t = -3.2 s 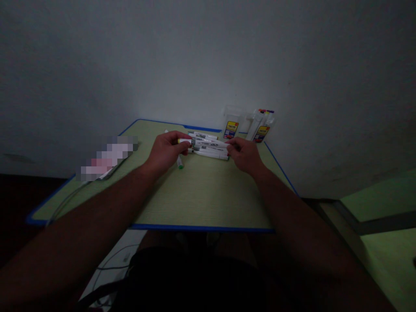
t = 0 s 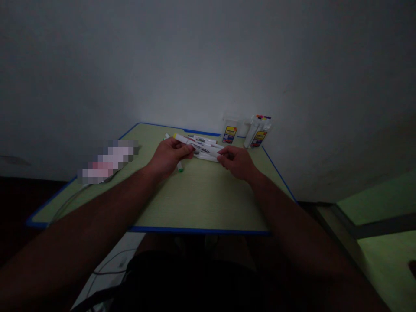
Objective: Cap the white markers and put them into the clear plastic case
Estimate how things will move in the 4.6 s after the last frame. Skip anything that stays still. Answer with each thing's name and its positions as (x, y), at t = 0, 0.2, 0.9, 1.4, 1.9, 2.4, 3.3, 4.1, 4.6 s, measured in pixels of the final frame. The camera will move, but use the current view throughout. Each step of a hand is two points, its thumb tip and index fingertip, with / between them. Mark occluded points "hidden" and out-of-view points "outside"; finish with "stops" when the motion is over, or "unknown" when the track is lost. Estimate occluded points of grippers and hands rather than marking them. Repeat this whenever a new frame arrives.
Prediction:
white marker with yellow ends: (198, 147) (198, 146) (187, 154) (193, 164) (201, 151) (205, 148) (208, 146) (213, 147) (255, 133)
white marker cap with yellow tip: (181, 139) (181, 138) (197, 136) (213, 156) (221, 150) (224, 148) (226, 147) (232, 142) (273, 127)
left hand: (197, 147)/(194, 144) (197, 146)/(193, 144) (194, 144)/(195, 148) (201, 160)/(202, 159) (188, 147)/(188, 148) (187, 145)/(184, 146) (189, 147)/(185, 143) (194, 155)/(191, 150) (193, 153)/(192, 153)
right hand: (217, 157)/(217, 156) (215, 159)/(217, 158) (217, 157)/(222, 162) (215, 159)/(212, 152) (220, 152)/(221, 150) (223, 150)/(223, 148) (226, 148)/(228, 146) (231, 140)/(234, 139) (277, 121)/(279, 122)

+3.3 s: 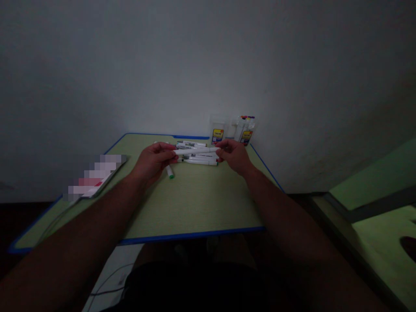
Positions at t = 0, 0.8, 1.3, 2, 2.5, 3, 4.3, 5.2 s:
white marker with yellow ends: (196, 151) (201, 151) (241, 133) (247, 131) (251, 130) (248, 130) hidden hidden
white marker cap with yellow tip: (214, 149) (219, 144) (257, 126) (257, 121) (257, 119) (252, 120) hidden hidden
left hand: (178, 154)/(173, 149) (184, 160)/(180, 155) (183, 159)/(181, 159) (182, 157)/(182, 159) (182, 158)/(182, 160) (183, 158)/(183, 161) (183, 159)/(183, 162) (161, 152)/(164, 150)
right hand: (214, 151)/(216, 148) (218, 142)/(221, 141) (260, 120)/(263, 121) unknown

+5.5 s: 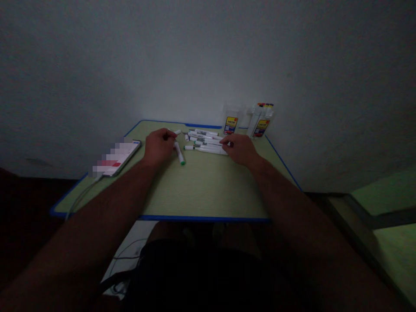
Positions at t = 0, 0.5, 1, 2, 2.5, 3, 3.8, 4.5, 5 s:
white marker with green ends: (211, 150) (210, 150) (211, 150) (212, 152) (218, 139) (230, 130) (219, 138) stops
left hand: (172, 138)/(175, 136) (169, 136)/(173, 134) (169, 135)/(173, 133) (184, 145)/(187, 140) (187, 148)/(189, 142) (188, 151)/(190, 143) (189, 152)/(190, 151) (189, 141)/(192, 139) (189, 142)/(190, 140)
right hand: (224, 146)/(219, 144) (222, 151)/(217, 148) (223, 152)/(218, 149) (222, 155)/(219, 152) (225, 149)/(222, 145) (233, 139)/(231, 137) (222, 145)/(220, 145) (219, 145)/(215, 141) (218, 147)/(221, 144)

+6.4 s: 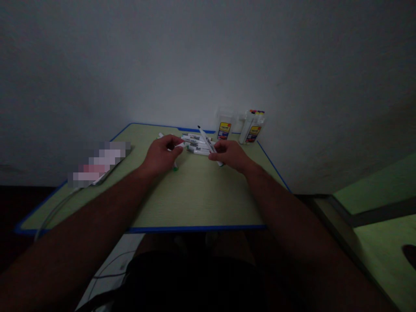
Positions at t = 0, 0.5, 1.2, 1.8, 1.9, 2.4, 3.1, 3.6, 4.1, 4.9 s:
white marker with green ends: (210, 146) (210, 146) (211, 147) (218, 147) (218, 147) (217, 148) (212, 146) (216, 147) (209, 149) (206, 153)
right hand: (207, 158)/(213, 154) (207, 158)/(213, 154) (207, 157)/(214, 154) (211, 144)/(215, 148) (211, 144)/(215, 148) (210, 146)/(213, 149) (209, 148)/(214, 151) (211, 147)/(217, 151) (209, 152)/(214, 154) (208, 157)/(212, 157)

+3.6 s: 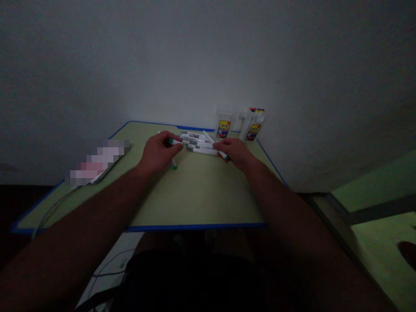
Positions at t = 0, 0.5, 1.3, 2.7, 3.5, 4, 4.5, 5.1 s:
white marker with green ends: (216, 146) (209, 147) (205, 151) (201, 149) (199, 147) (201, 144) (200, 145) (199, 147)
white marker cap with green tip: (175, 142) (174, 141) (178, 144) (182, 149) (182, 148) (180, 146) (180, 147) (183, 149)
left hand: (182, 145)/(179, 142) (182, 144)/(179, 140) (185, 150)/(182, 143) (188, 151)/(187, 148) (186, 151)/(185, 147) (186, 149)/(185, 145) (187, 151)/(184, 146) (187, 154)/(185, 148)
right hand: (210, 145)/(216, 149) (209, 151)/(213, 152) (207, 155)/(211, 155) (205, 153)/(208, 145) (203, 150)/(205, 144) (205, 145)/(208, 141) (205, 145)/(209, 145) (200, 148)/(207, 148)

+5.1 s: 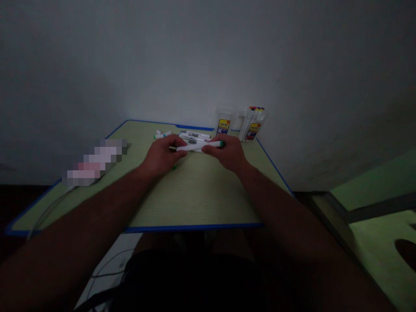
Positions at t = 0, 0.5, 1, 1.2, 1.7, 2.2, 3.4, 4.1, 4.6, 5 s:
white marker with green ends: (198, 146) (198, 148) (199, 151) (200, 151) (199, 149) (198, 148) (198, 147) (194, 142) (190, 141) (191, 144)
white marker cap with green tip: (181, 148) (178, 147) (183, 148) (184, 148) (182, 146) (181, 146) (179, 148) (174, 144) (170, 140) (170, 144)
left hand: (186, 153)/(184, 147) (187, 152)/(184, 145) (192, 155)/(189, 148) (192, 154)/(189, 148) (191, 153)/(188, 146) (190, 152)/(187, 145) (186, 152)/(183, 147) (182, 148)/(180, 142) (181, 143)/(178, 138) (186, 149)/(183, 142)
right hand: (199, 148)/(206, 147) (204, 152)/(210, 150) (205, 157)/(206, 158) (205, 157)/(206, 158) (205, 155)/(206, 156) (205, 155)/(207, 156) (202, 151)/(203, 144) (212, 141)/(217, 139) (210, 146)/(215, 142) (209, 148)/(214, 144)

